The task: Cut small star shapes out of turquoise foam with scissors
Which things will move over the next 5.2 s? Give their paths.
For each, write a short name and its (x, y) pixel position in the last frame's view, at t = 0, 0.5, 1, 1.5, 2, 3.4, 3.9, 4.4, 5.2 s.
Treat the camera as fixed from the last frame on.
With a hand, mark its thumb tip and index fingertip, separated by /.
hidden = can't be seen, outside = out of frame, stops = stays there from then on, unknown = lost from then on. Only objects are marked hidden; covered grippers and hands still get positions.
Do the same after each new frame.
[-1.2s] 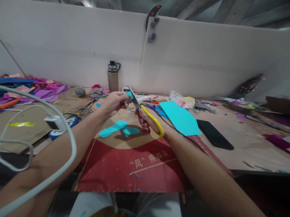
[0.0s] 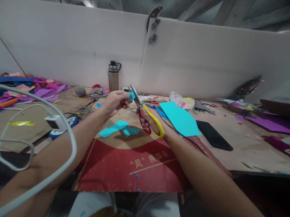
scissors with yellow and red handles: (141, 108) (142, 107) (142, 107) (141, 108) (141, 109) (153, 101) (148, 104) (143, 106) (142, 108)
small turquoise foam piece: (131, 96) (133, 96) (134, 96) (135, 97) (136, 97) (136, 97) (142, 104) (133, 96) (132, 96)
left hand: (132, 96)/(128, 98) (134, 97)/(128, 100) (136, 97)/(132, 100) (139, 98)/(134, 103) (140, 98)/(134, 104) (137, 99)/(133, 98) (143, 103)/(141, 102) (137, 93)/(132, 96) (136, 95)/(129, 93)
right hand: (138, 105)/(140, 114) (138, 104)/(140, 113) (137, 106)/(138, 113) (138, 105)/(139, 113) (136, 108)/(140, 116) (147, 99)/(145, 102) unknown

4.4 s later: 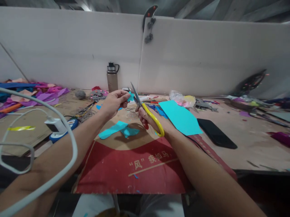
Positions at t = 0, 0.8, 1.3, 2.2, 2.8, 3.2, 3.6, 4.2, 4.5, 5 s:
scissors with yellow and red handles: (141, 107) (140, 108) (140, 109) (140, 107) (141, 107) (142, 106) (142, 106) (148, 103) (153, 101) (159, 98)
small turquoise foam piece: (131, 96) (130, 97) (129, 97) (130, 95) (132, 95) (132, 95) (133, 96) (133, 97) (137, 99) (143, 104)
left hand: (134, 93)/(129, 97) (133, 96)/(127, 94) (134, 95)/(127, 94) (132, 94)/(126, 93) (133, 94)/(126, 92) (134, 96)/(128, 92) (136, 97)/(130, 94) (134, 95)/(128, 98) (139, 102)/(135, 102) (141, 102)/(139, 106)
right hand: (135, 107)/(139, 113) (135, 107)/(140, 115) (134, 106)/(140, 115) (134, 105)/(139, 114) (136, 103)/(139, 112) (136, 103)/(141, 112) (136, 104)/(140, 112) (143, 98)/(143, 107) (146, 96)/(145, 102) (145, 103)/(150, 97)

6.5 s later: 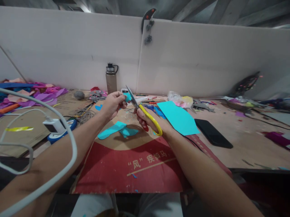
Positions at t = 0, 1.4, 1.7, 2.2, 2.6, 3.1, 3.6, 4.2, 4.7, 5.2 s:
scissors with yellow and red handles: (138, 108) (138, 109) (138, 108) (138, 107) (138, 107) (139, 108) (139, 107) (139, 107) (144, 103) (138, 108)
left hand: (128, 97)/(124, 98) (128, 96)/(124, 98) (129, 97)/(125, 98) (129, 97)/(126, 98) (132, 98)/(127, 100) (135, 99)/(128, 102) (136, 99)/(129, 104) (135, 99)/(129, 103) (132, 98)/(127, 99) (128, 99)/(123, 100)
right hand: (133, 108)/(137, 114) (131, 110)/(138, 115) (131, 109)/(138, 114) (134, 107)/(137, 113) (135, 107)/(136, 113) (134, 108)/(137, 112) (132, 109)/(136, 112) (133, 106)/(138, 112) (139, 102)/(140, 108) (134, 108)/(138, 114)

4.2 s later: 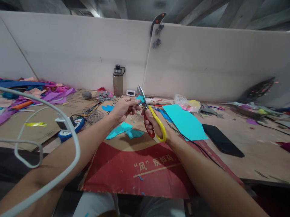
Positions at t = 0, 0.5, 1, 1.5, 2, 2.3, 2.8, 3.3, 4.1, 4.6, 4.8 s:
scissors with yellow and red handles: (147, 109) (153, 105) (146, 110) stops
left hand: (143, 100)/(137, 104) (140, 100)/(135, 100) (137, 100)/(131, 101) (137, 101)/(130, 102) (136, 102)/(130, 103) (136, 101)/(130, 103) (135, 101)/(130, 103) (136, 101)/(131, 102) (137, 100)/(131, 102) (140, 101)/(133, 103) (140, 101)/(134, 103)
right hand: (142, 108)/(145, 114) (147, 104)/(147, 110) (142, 110)/(146, 116) (142, 111)/(146, 117) (141, 110)/(146, 117) (142, 111)/(146, 117) (145, 110)/(143, 117) (141, 110)/(146, 117) stops

